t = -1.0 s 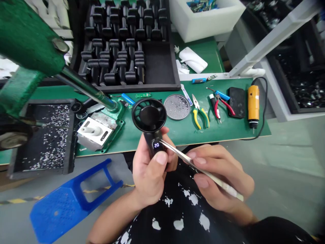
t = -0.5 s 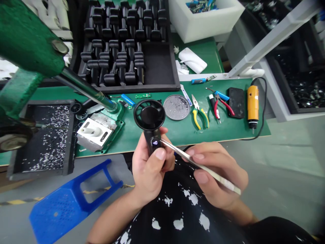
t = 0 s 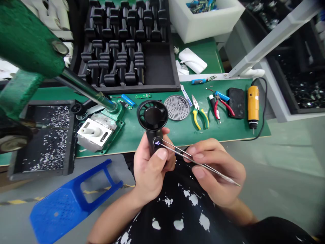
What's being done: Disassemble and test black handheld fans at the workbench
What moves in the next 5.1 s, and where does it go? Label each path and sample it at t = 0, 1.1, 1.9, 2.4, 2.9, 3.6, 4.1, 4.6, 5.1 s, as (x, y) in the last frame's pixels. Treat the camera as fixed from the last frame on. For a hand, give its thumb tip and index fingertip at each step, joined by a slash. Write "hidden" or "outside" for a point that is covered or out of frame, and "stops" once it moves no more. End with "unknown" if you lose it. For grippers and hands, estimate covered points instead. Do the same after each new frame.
black handheld fan: (154, 135) (150, 133) (136, 134) (151, 136) (149, 137) (165, 153) (194, 171) (160, 146) (158, 148)
metal tweezers: (199, 163) (208, 169) (187, 164) (184, 164) (187, 155) (210, 140) (221, 140) (184, 164) (183, 163)
small black display cover: (158, 144) (152, 141) (141, 143) (156, 147) (152, 144) (176, 152) (196, 168) (161, 147) (160, 149)
left hand: (166, 147)/(169, 133) (148, 143)/(166, 128) (166, 143)/(154, 127) (174, 150)/(163, 133) (169, 147)/(162, 134) (186, 162)/(173, 144) (181, 164)/(195, 163) (169, 157)/(164, 129) (176, 160)/(163, 131)
right hand: (192, 170)/(197, 159) (211, 184)/(206, 170) (190, 190)/(179, 167) (185, 173)/(180, 156) (180, 158)/(183, 156) (209, 144)/(210, 142) (214, 141)/(214, 141) (178, 171)/(186, 168) (175, 169)/(183, 165)

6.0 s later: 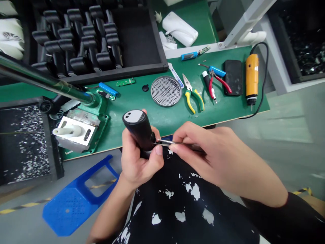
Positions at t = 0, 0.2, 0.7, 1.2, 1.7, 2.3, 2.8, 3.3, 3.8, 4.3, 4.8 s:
black handheld fan: (144, 138) (149, 137) (147, 132) (147, 131) (148, 135) (144, 137) (143, 136) (147, 136) (154, 136) (155, 138) (154, 139)
metal tweezers: (179, 145) (179, 143) (177, 140) (176, 140) (177, 138) (175, 145) (173, 144) (173, 142) (173, 141) (174, 141) (173, 144)
small black display cover: (152, 138) (157, 135) (153, 130) (151, 129) (148, 132) (144, 134) (144, 134) (153, 136) (158, 135) (156, 134) (154, 135)
left hand: (164, 148)/(145, 114) (166, 149)/(146, 117) (167, 141)/(151, 113) (165, 136)/(150, 111) (155, 140)/(155, 114) (155, 143)/(151, 112) (157, 141)/(146, 114) (162, 142)/(152, 119) (165, 142)/(162, 123) stops
right hand: (175, 150)/(181, 151) (176, 145)/(181, 147) (173, 143)/(177, 145) (171, 142)/(175, 142) (172, 143)/(175, 142) (169, 150)/(172, 148) (170, 148)/(172, 148) (175, 145)/(176, 148) (177, 144)/(178, 146) (174, 145)/(176, 148) (172, 147)/(172, 146)

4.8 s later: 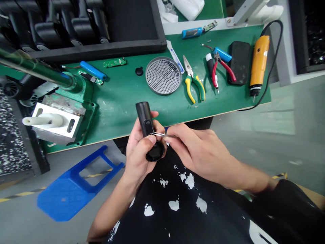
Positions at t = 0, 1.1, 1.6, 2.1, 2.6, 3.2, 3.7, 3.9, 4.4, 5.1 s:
black handheld fan: (149, 132) (149, 130) (151, 130) (152, 132) (156, 135) (157, 136) (155, 136) (155, 137) (153, 139) (143, 146)
metal tweezers: (171, 137) (173, 139) (172, 139) (174, 138) (179, 136) (182, 134) (184, 132) (187, 130) (198, 124) (237, 68)
small black display cover: (149, 127) (152, 128) (153, 127) (154, 128) (159, 128) (160, 127) (162, 125) (163, 124) (172, 121) (213, 65)
left hand: (160, 136)/(157, 115) (163, 136)/(157, 113) (163, 135)/(157, 112) (162, 135)/(156, 113) (160, 135)/(163, 116) (156, 133)/(168, 117) (155, 133)/(166, 117) (154, 133)/(165, 122) (149, 134)/(164, 135) (151, 144)/(160, 132)
right hand: (169, 141)/(169, 140) (170, 142)/(170, 140) (167, 141)/(167, 137) (167, 140)/(167, 136) (164, 139)/(160, 125) (167, 134)/(158, 124) (166, 132)/(158, 122) (167, 129)/(158, 121) (176, 122)/(170, 116) (214, 66)/(213, 70)

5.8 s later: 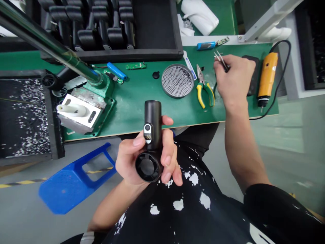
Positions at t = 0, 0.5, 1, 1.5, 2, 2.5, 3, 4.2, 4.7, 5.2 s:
black handheld fan: (152, 141) (169, 136) (170, 137) (175, 146) (147, 132) (150, 138) (150, 134) (162, 122) (161, 122) (160, 120)
metal tweezers: (223, 63) (199, 135) (195, 137) (209, 125) (194, 143) (189, 145) (187, 144) (177, 107) (176, 113) (176, 115)
left hand: (147, 134)/(175, 122) (167, 129)/(172, 113) (167, 132)/(171, 117) (152, 118)/(184, 130) (109, 108)/(168, 118) (124, 116)/(170, 120) (128, 113)/(170, 118) (175, 136)/(177, 118) (173, 134)/(175, 119) (174, 133)/(174, 119)
right hand: (217, 63)/(214, 62) (180, 143)/(177, 134) (184, 140)/(178, 139) (186, 148)/(189, 120) (172, 154)/(173, 144) (166, 150)/(164, 145) (165, 149)/(162, 144) (175, 105)/(169, 105) (169, 111)/(166, 111) (169, 110)/(165, 111)

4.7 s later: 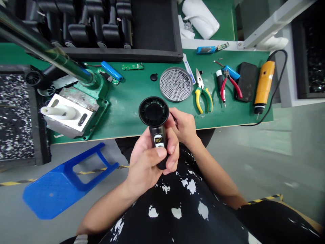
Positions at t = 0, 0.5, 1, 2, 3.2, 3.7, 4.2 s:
black handheld fan: (157, 132) (156, 131) (154, 123) (137, 100) (150, 104) stops
metal tweezers: (174, 119) (174, 120) (171, 119) (170, 117) (166, 109) (167, 106) (168, 107)
left hand: (170, 147)/(172, 129) (170, 147)/(171, 130) (165, 137)/(170, 119) (145, 107)/(148, 97) (148, 105)/(157, 103) (150, 103)/(157, 104) (153, 107)/(154, 104)
right hand: (167, 116)/(163, 116) (166, 115)/(162, 115) (165, 116)/(161, 115) (166, 115)/(161, 112) (156, 108)/(156, 112) (158, 107)/(159, 112) (160, 109)/(160, 113)

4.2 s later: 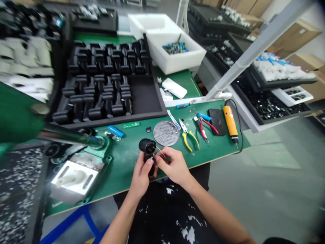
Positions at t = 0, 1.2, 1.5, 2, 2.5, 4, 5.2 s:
black handheld fan: (149, 156) (140, 153) stops
metal tweezers: (164, 155) (158, 153) (155, 154) (153, 152) (154, 154) stops
left hand: (152, 158)/(152, 154) (147, 155)/(147, 147) stops
right hand: (158, 158)/(158, 162) (159, 155)/(151, 146) (158, 157)/(146, 149) (157, 158)/(146, 150) (156, 158)/(146, 153) (157, 159)/(147, 156) unknown

